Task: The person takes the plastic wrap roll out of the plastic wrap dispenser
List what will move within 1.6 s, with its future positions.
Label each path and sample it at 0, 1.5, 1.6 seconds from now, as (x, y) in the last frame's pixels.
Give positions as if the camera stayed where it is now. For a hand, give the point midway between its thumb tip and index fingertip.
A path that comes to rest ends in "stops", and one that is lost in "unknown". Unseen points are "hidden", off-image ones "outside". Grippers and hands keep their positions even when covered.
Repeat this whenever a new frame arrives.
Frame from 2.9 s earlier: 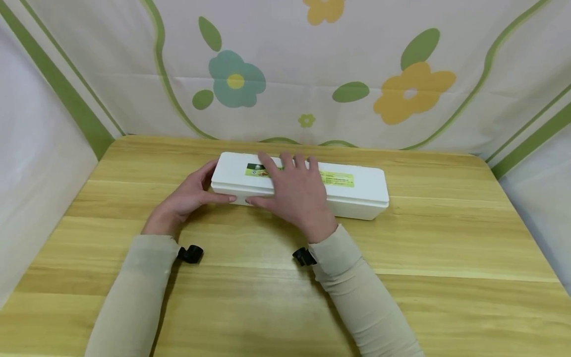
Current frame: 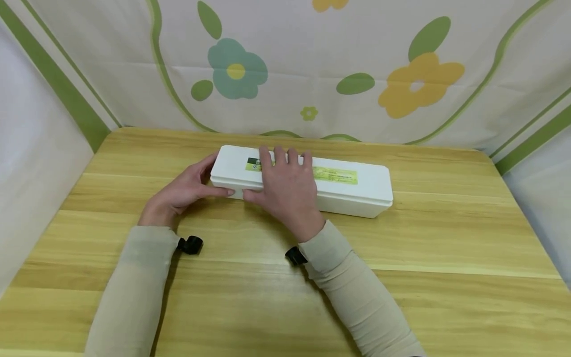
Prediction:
right hand: (255, 170) (266, 173) (276, 176)

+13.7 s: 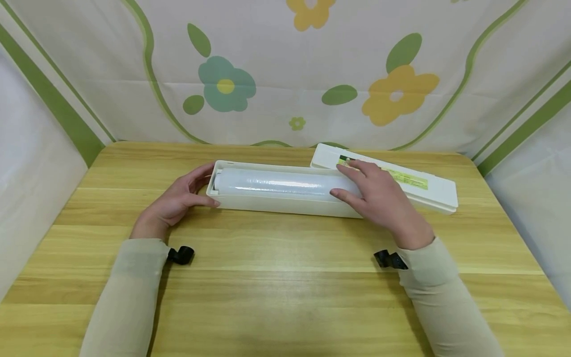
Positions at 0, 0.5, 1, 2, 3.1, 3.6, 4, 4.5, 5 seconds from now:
right hand: (338, 181) (329, 186) (326, 189) (325, 188) (322, 191) (321, 190) (323, 195) (319, 192) (316, 189)

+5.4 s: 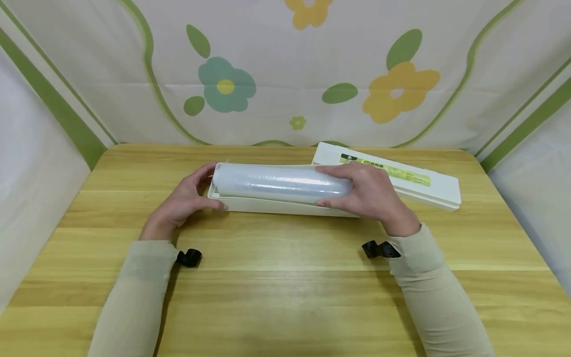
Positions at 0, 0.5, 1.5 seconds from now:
plastic wrap roll: (295, 183) (294, 183) (307, 185)
right hand: (318, 187) (321, 187) (340, 191)

